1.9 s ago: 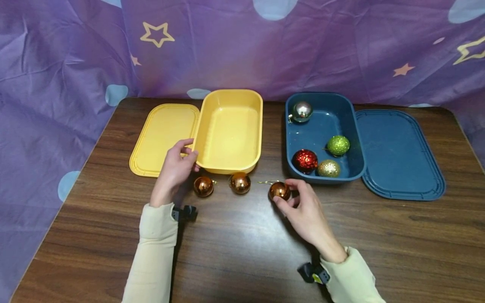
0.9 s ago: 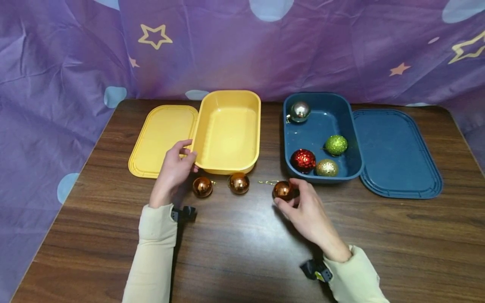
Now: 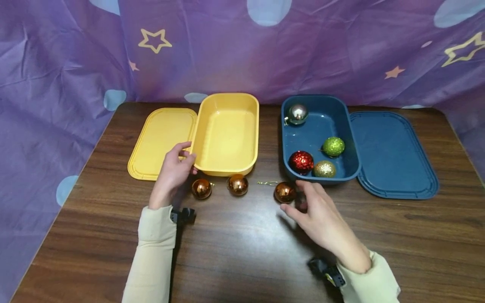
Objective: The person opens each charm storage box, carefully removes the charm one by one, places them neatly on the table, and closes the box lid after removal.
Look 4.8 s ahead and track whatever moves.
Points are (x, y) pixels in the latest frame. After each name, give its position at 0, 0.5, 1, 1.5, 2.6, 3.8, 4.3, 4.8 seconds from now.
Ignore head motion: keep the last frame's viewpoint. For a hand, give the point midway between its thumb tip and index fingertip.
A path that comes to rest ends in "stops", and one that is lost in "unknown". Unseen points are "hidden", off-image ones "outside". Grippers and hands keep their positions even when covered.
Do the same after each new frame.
shiny pale gold ball ornament: (297, 114) (297, 114) (297, 114) (297, 114) (297, 114) (302, 118) (307, 123) (304, 130)
left hand: (202, 148) (202, 149) (202, 149) (197, 146) (303, 109) (312, 117) (319, 127) (311, 131)
right hand: (296, 190) (345, 166) (376, 151) (363, 158) stops

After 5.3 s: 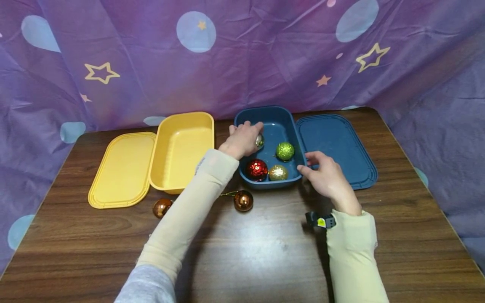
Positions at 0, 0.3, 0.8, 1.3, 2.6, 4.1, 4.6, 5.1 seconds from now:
shiny pale gold ball ornament: (258, 141) (256, 138) (264, 126) (258, 142) (261, 188) (279, 206) stops
left hand: (265, 140) (263, 138) (272, 129) (265, 145) (265, 189) (284, 206) stops

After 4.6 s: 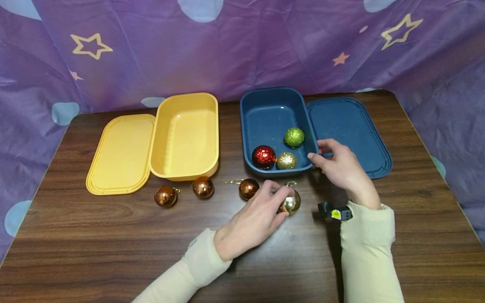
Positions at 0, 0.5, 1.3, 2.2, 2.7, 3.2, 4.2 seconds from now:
shiny pale gold ball ornament: (288, 200) (287, 198) (286, 194) (288, 190) (295, 186) stops
left hand: (297, 202) (295, 198) (293, 194) (291, 191) (286, 186) (271, 173) (263, 146)

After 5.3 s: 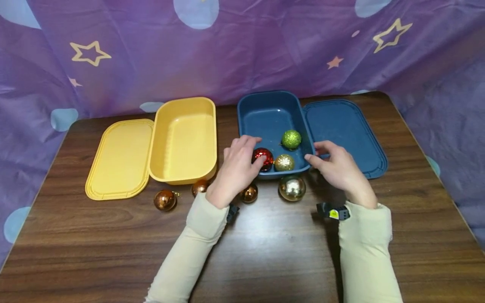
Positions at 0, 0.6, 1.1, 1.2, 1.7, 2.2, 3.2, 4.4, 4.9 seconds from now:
red textured ball ornament: (262, 159) (263, 158) (263, 158) (263, 157) (264, 151) (258, 133) (244, 135) (216, 211) (211, 226)
left hand: (269, 148) (271, 154) (272, 154) (272, 153) (275, 149) (266, 132) (252, 135) (221, 209) (218, 222)

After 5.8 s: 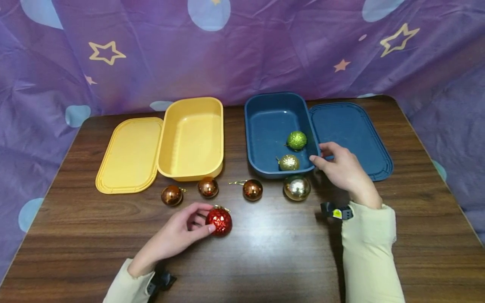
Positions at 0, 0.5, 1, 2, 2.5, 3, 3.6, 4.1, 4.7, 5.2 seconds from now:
red textured ball ornament: (219, 221) (218, 217) (234, 210) stops
gold glitter ball ornament: (289, 163) (289, 163) (289, 163) (289, 163) (289, 163) (289, 163) (289, 163) (289, 162) (283, 151) (287, 143)
left hand: (222, 217) (220, 213) (221, 210) (217, 197) (248, 158) (283, 153) (301, 155) (301, 160) (294, 151) (298, 143)

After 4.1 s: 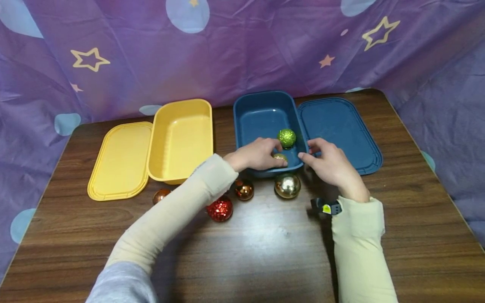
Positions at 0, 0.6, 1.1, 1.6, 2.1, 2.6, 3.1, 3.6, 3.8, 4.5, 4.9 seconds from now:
gold glitter ball ornament: (279, 160) (272, 149) (274, 141) (268, 136) (261, 137) (249, 150) (243, 177) (249, 205) (255, 213) (258, 222) (256, 220)
left hand: (290, 157) (283, 149) (285, 140) (278, 133) (270, 140) (257, 152) (249, 180) (256, 207) (262, 214) (266, 219) (265, 217)

